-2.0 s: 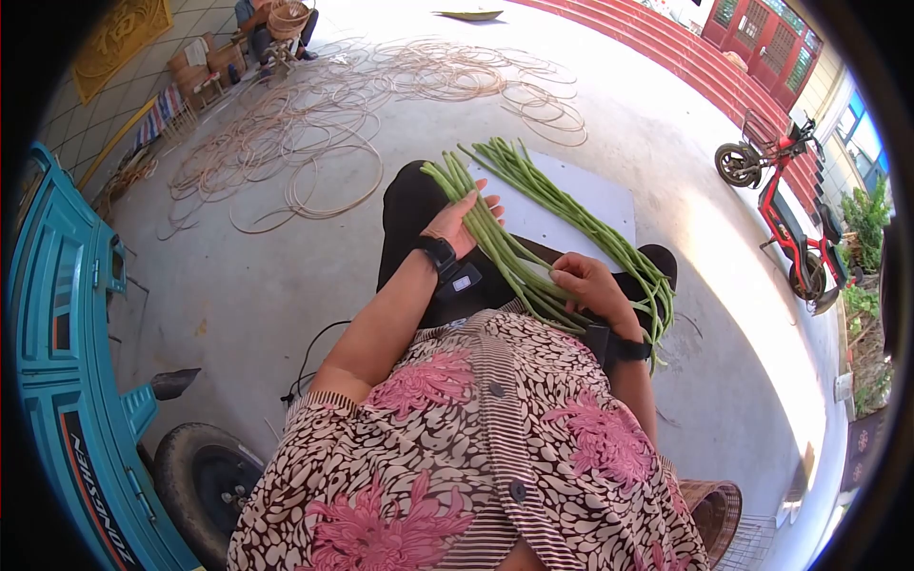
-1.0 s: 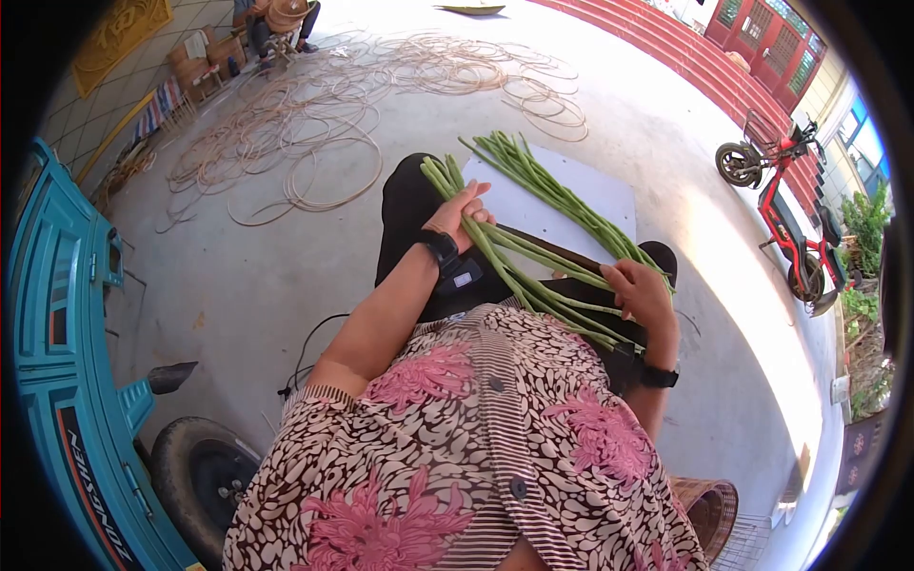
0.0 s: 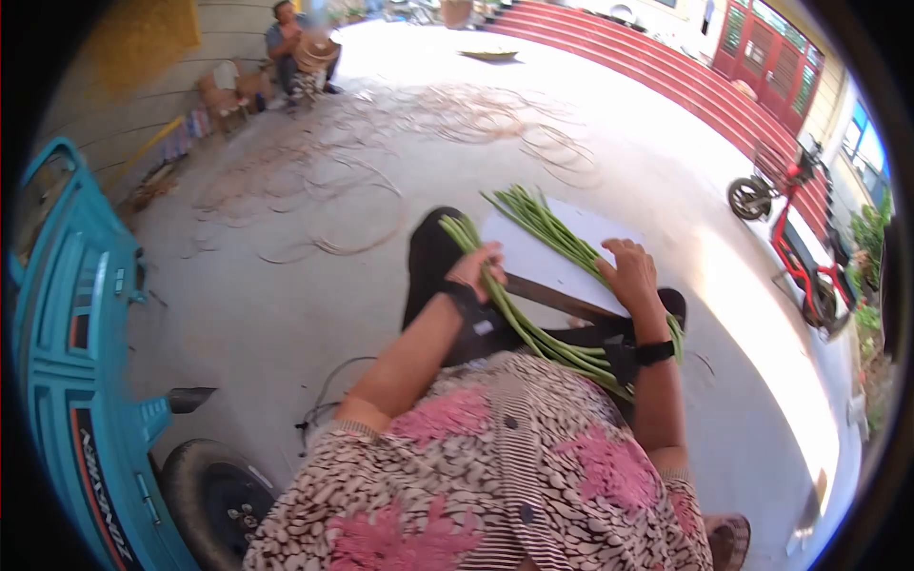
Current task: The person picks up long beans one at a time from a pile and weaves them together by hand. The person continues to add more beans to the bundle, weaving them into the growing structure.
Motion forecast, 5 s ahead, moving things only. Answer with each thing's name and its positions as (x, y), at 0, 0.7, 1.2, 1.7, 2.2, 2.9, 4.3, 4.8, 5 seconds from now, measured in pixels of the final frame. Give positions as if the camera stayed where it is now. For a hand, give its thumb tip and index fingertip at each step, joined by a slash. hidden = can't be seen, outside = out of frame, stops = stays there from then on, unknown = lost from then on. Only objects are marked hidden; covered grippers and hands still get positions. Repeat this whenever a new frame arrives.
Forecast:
long green bean: hidden hidden (563, 238) (555, 270) (545, 303) (565, 275) hidden hidden hidden
left hand: (495, 244)/(494, 249) (496, 243)/(498, 246) (497, 238)/(509, 238) (497, 245)/(506, 254) (494, 242)/(499, 234) (494, 245)/(497, 239) stops
right hand: (603, 264)/(610, 247) (588, 236)/(593, 250) (564, 245)/(560, 233) (554, 279)/(553, 265) (550, 314)/(544, 302) (566, 290)/(562, 284) (636, 297)/(640, 290) (564, 255)/(570, 246) (560, 255)/(565, 248)

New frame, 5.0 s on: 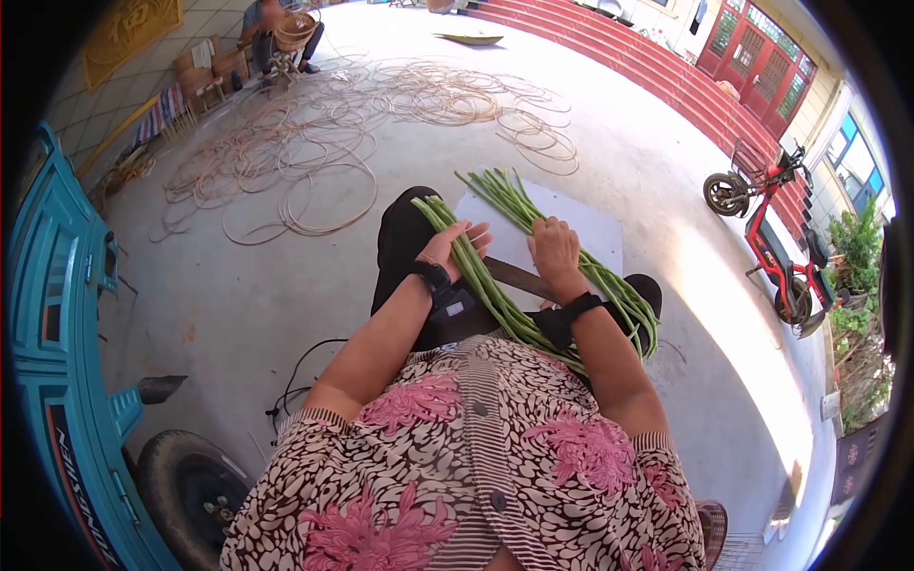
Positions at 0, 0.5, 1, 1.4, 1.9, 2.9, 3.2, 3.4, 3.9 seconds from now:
long green bean: hidden (520, 241) (512, 272) (534, 283) (558, 291) hidden hidden hidden hidden
long green bean: hidden hidden hidden hidden hidden hidden (542, 237) (509, 278) (525, 293)
right hand: (534, 239)/(539, 232) (523, 243)/(534, 238) (515, 272)/(516, 274) (544, 287)/(547, 293) (610, 296)/(614, 302) (556, 247)/(566, 241) (544, 241)/(547, 238) (516, 281)/(519, 281) (535, 298)/(534, 302)

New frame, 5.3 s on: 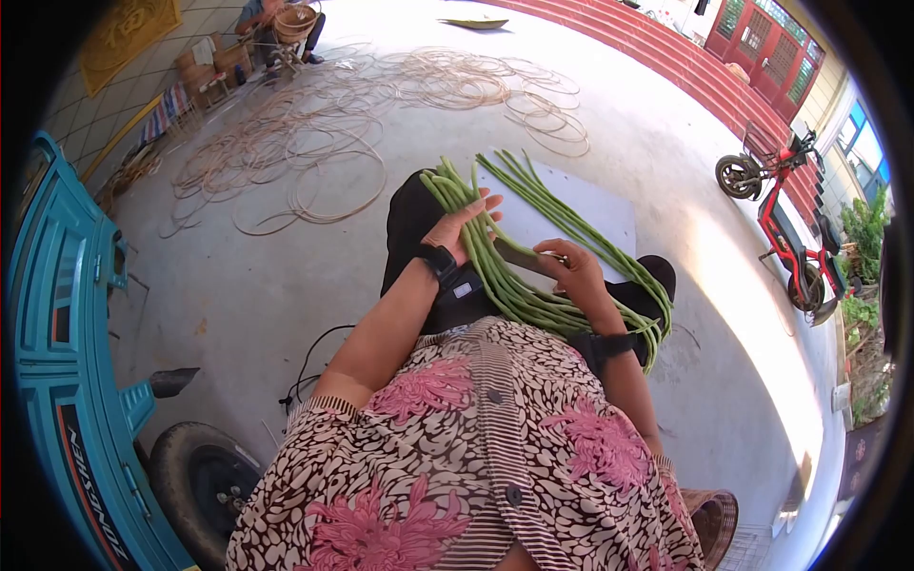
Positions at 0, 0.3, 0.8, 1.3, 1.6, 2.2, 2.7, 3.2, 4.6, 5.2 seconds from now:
long green bean: hidden hidden hidden hidden hidden (548, 220) (546, 220) (533, 263) (530, 248) hidden
right hand: (543, 261)/(541, 254) (537, 264)/(539, 252) (578, 240)/(582, 230) (556, 231)/(565, 224) (555, 227)/(566, 217) (553, 228)/(563, 225) (544, 224)/(547, 221) (530, 269)/(531, 265) (531, 253)/(531, 260) (517, 266)/(515, 249)

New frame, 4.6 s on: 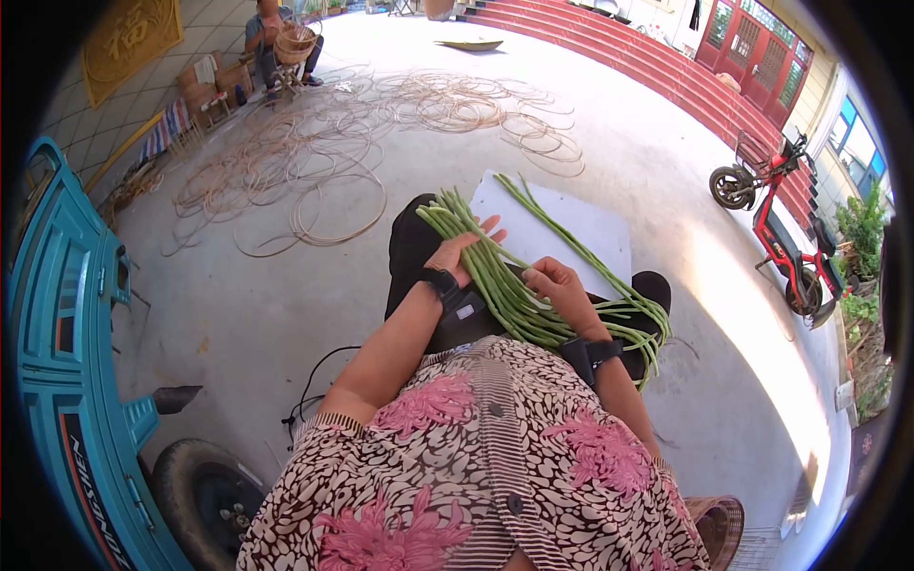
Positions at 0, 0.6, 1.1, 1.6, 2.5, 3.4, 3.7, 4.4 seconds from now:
few long green beans: (574, 244) (574, 244) (574, 244) (584, 253) (538, 248) (544, 261) (534, 281) hidden
left hand: (479, 234)/(479, 218) (474, 223)/(477, 228) (466, 214)/(470, 224) (477, 221)/(484, 228) (484, 229)/(491, 228) (482, 233)/(489, 232) (479, 227)/(496, 226) (481, 221)/(486, 214)
right hand: (530, 273)/(529, 281) (516, 287)/(514, 270) (513, 316)/(514, 264) (584, 266)/(597, 260) (534, 250)/(531, 257) (541, 268)/(538, 264) (532, 289)/(527, 284) (538, 288)/(539, 264)

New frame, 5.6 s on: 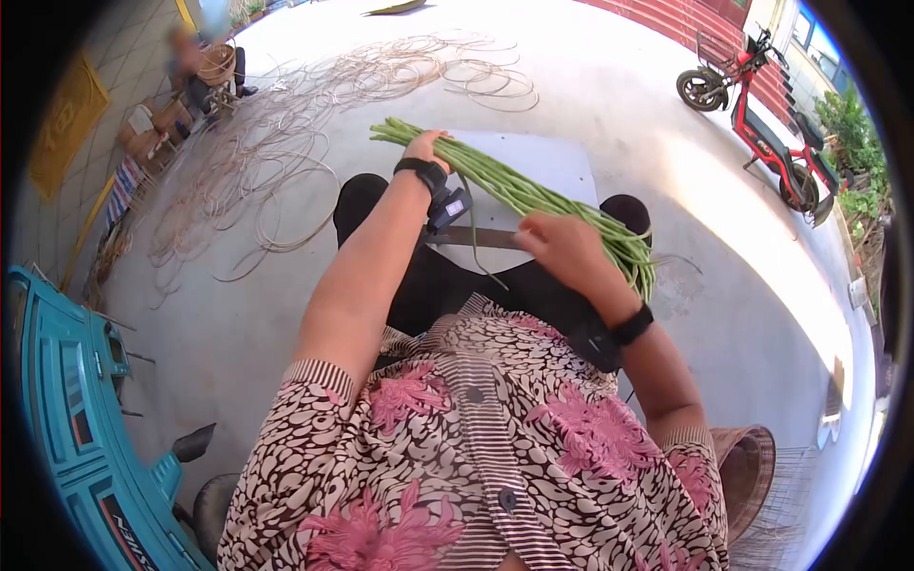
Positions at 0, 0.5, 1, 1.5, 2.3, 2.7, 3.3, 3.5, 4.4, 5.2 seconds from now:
bundle of long green beans: (523, 193) (533, 179) (531, 186) (526, 188) (536, 187) (523, 173) (504, 173) stops
small bunch of long green beans: hidden hidden hidden hidden hidden hidden hidden hidden (462, 239) (448, 265)
left hand: (437, 128)/(444, 131) (451, 90)/(460, 95) (444, 108)/(454, 112) (447, 111)/(457, 117) (416, 107)/(400, 118) (451, 185)/(455, 187) (429, 193)/(434, 193) (420, 189)/(434, 189) (402, 186)/(413, 181) (409, 187)/(425, 188)
right hand: (524, 241)/(529, 229) (497, 249)/(499, 250) (544, 227)/(546, 188) (517, 215)/(538, 170) (527, 201)/(534, 172) (529, 193)/(539, 168) (518, 180)/(519, 167) (517, 170)/(517, 161) (606, 240)/(610, 231) (524, 184)/(532, 176)

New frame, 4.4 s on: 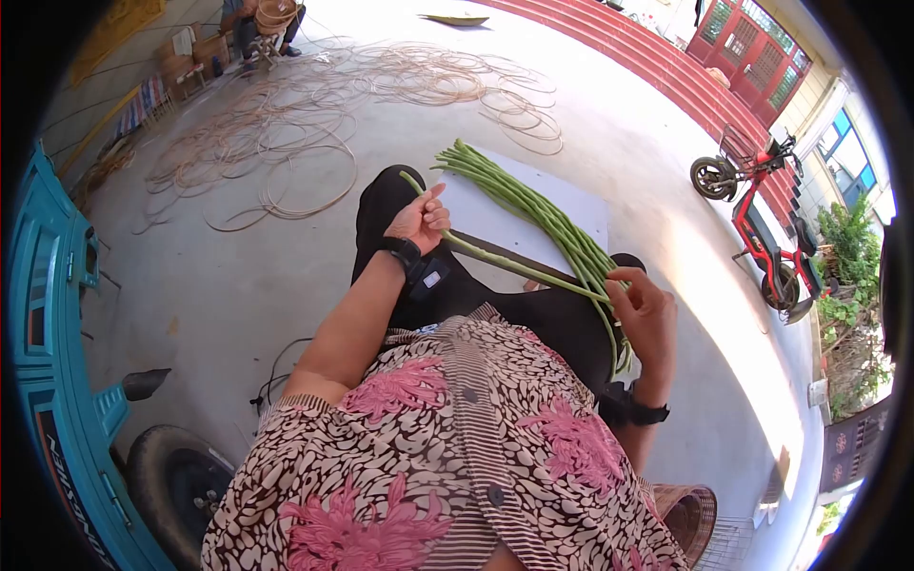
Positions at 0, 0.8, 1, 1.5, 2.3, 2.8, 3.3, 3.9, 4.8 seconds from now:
small bunch of long green beans: (478, 254) (452, 276) (451, 271) (456, 265) (456, 258) stops
long green bean: hidden hidden (550, 196) (503, 274) (498, 284) hidden hidden hidden hidden
long green bean: hidden hidden hidden hidden hidden (494, 219) (479, 262) hidden hidden
left hand: (431, 189)/(442, 188) (438, 192)/(452, 198) (440, 196)/(456, 201) (439, 193)/(453, 188) stops
right hand: (613, 288)/(617, 281) (542, 221)/(551, 216) (552, 203)/(560, 203) (510, 285)/(515, 273) (528, 221)/(535, 209) (497, 225)/(502, 222) (484, 267)/(487, 261) (540, 216)/(545, 202) (491, 267)/(494, 259)

